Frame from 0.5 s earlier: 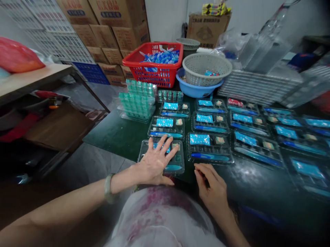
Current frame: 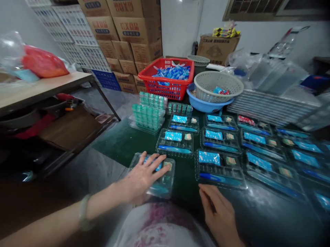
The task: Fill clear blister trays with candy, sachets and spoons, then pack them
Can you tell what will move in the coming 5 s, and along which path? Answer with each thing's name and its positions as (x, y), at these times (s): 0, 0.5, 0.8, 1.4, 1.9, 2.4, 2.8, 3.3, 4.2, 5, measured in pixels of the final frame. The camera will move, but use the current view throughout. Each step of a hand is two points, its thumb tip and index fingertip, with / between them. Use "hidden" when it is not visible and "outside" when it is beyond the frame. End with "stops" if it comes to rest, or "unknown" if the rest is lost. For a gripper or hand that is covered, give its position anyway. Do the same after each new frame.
clear blister tray with blue sachet and spoon: (152, 176) (116, 145) stops
clear blister lid with green candies: (152, 174) (116, 144) stops
clear blister tray with blue sachet and spoon: (175, 142) (175, 142) (175, 142) (175, 142) (175, 142) (175, 142) (179, 145) (176, 148) (171, 169) (172, 172)
clear blister lid with green candies: (148, 112) (148, 112) (145, 113) (146, 114) (138, 111) (179, 128) (179, 144) (176, 147) (172, 168) (172, 171)
left hand: (147, 193)/(169, 166) (132, 126)/(134, 111) (140, 113)/(140, 109) (144, 126)/(147, 117) (128, 119)/(140, 100) (182, 151)/(185, 115) (181, 162)/(190, 137) (171, 159)/(188, 137) (173, 189)/(177, 171) (172, 201)/(185, 159)
right hand: (204, 195)/(198, 188) (175, 155)/(169, 151) (149, 113)/(149, 112) (151, 103)/(150, 107) (156, 130)/(152, 133) (184, 176)/(180, 168) (190, 183)/(183, 176) (200, 186)/(196, 179) (183, 174)/(179, 177) (199, 178)/(196, 176)

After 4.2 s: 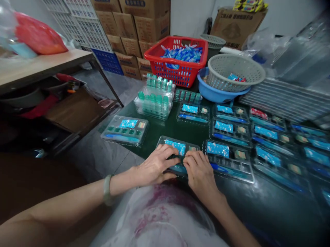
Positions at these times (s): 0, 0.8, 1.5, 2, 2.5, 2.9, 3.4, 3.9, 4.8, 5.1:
clear blister tray with blue sachet and spoon: (178, 156) (178, 160) (128, 134) (118, 131) stops
clear blister lid with green candies: (178, 156) (178, 159) (127, 133) (118, 130) stops
small green candy: hidden (199, 162) (195, 157) (151, 124) (140, 117) (129, 83) hidden hidden hidden hidden
left hand: (179, 175)/(183, 159) (176, 186)/(192, 148) (120, 150)/(137, 121) (141, 133)/(149, 112) (141, 122)/(144, 115) (127, 81)/(130, 83) (146, 95)/(147, 94) (144, 97)/(149, 95) (136, 93)/(136, 98) (136, 93)/(138, 93)
right hand: (189, 162)/(184, 165) (206, 167)/(203, 165) (200, 162)/(199, 159) (156, 118)/(155, 124) (146, 113)/(146, 115) (157, 111)/(156, 111) (159, 111)/(156, 111) (163, 116)/(159, 115) (165, 104)/(168, 106) (167, 108)/(167, 107)

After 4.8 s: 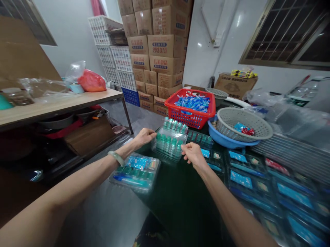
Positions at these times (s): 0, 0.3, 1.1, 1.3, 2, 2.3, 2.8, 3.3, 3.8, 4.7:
clear blister tray with blue sachet and spoon: (253, 225) (253, 225) (253, 225) (253, 225) (253, 225) (253, 225) (253, 225) (245, 224) (222, 219) (225, 217)
clear blister lid with green candies: (170, 141) (169, 142) (170, 141) (171, 141) (170, 137) (175, 124) (175, 186) (212, 194) (261, 216) (231, 221)
left hand: (157, 133)/(156, 137) (157, 133)/(158, 132) (164, 145)/(163, 129) (165, 144)/(163, 129) (163, 143)/(162, 127) (161, 137)/(150, 119) (165, 197)/(172, 159) (197, 170)/(212, 163) (264, 244)/(250, 191) (219, 245)/(241, 202)
right hand: (181, 146)/(184, 148) (183, 149)/(183, 149) (183, 147)/(184, 144) (183, 145)/(184, 142) (183, 134)/(183, 130) (188, 135)/(192, 133) (192, 201)/(185, 193) outside/(239, 239) outside outside

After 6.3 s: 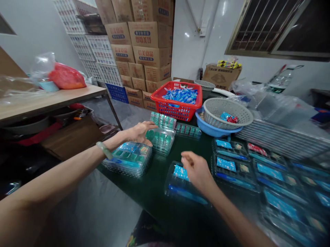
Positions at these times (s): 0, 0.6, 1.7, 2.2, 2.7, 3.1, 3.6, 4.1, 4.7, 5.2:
clear blister tray with blue sachet and spoon: (188, 184) (188, 184) (188, 184) (188, 184) (188, 184) (188, 184) (190, 184) (196, 192) (169, 180) (154, 171)
clear blister lid with green candies: (161, 139) (162, 137) (161, 132) (174, 145) (202, 160) (176, 180) (193, 173) (198, 191) (170, 180) (153, 170)
left hand: (153, 145)/(160, 128) (153, 138)/(157, 137) (148, 129)/(157, 122) (158, 143)/(172, 138) (190, 169)/(199, 142) (162, 174)/(185, 159) (194, 195)/(198, 156) (204, 228)/(213, 186) (160, 202)/(182, 165) (144, 191)/(165, 155)
right hand: (184, 159)/(180, 157) (171, 132)/(172, 137) (163, 140)/(164, 135) (186, 154)/(190, 143) (224, 183)/(218, 174) (194, 192)/(190, 184) (207, 222)/(202, 207) (230, 240)/(225, 222) (221, 230)/(222, 212) (157, 192)/(153, 179)

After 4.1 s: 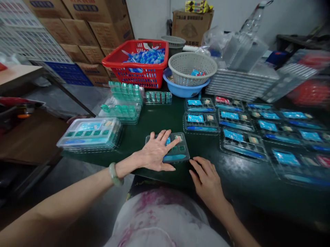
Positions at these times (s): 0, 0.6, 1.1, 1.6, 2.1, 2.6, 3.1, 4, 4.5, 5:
clear blister tray with blue sachet and spoon: (168, 148) (134, 145) (113, 141) (95, 139) (92, 141) (87, 137) (77, 133) stops
clear blister lid with green candies: (168, 147) (131, 144) (108, 140) (91, 138) (89, 140) (85, 135) (77, 132) stops
small green candy: hidden hidden hidden hidden hidden (99, 124) (90, 139) (106, 106) hidden hidden
left hand: (174, 170)/(180, 140) (125, 164)/(141, 128) (105, 160)/(120, 122) (87, 152)/(107, 119) (89, 152)/(104, 122) (86, 151)/(95, 138) (92, 148)/(96, 133) (113, 115)/(109, 110) (113, 114)/(112, 110) (111, 109)/(110, 114)
right hand: (194, 170)/(190, 161) (183, 166)/(182, 153) (118, 157)/(110, 147) (103, 138)/(100, 138) (101, 129)/(102, 134) (101, 123)/(103, 127) (96, 137)/(94, 141) (120, 121)/(120, 125) (136, 113)/(137, 115) (145, 115)/(145, 117)

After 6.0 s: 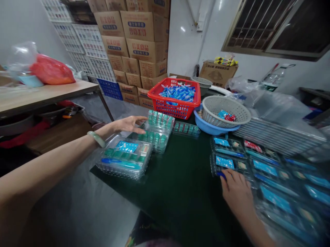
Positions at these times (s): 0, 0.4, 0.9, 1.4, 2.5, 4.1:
clear blister tray with blue sachet and spoon: (232, 169) (229, 182) (235, 183) (235, 183) (220, 194) (175, 187)
clear blister lid with green candies: (155, 138) (152, 136) (151, 134) (160, 134) (218, 165) (175, 185)
clear blister tray with blue sachet and spoon: (289, 211) (289, 211) (289, 211) (289, 211) (289, 211) (275, 224)
left hand: (145, 132)/(148, 119) (141, 130)/(138, 132) (141, 125)/(139, 126) (143, 142)/(158, 128) (240, 184)/(224, 152) (163, 140)/(163, 128)
right hand: (222, 177)/(222, 171) (212, 189)/(209, 181) (166, 138)/(166, 141) (186, 145)/(187, 147) (225, 235)/(221, 219) outside/(267, 229)

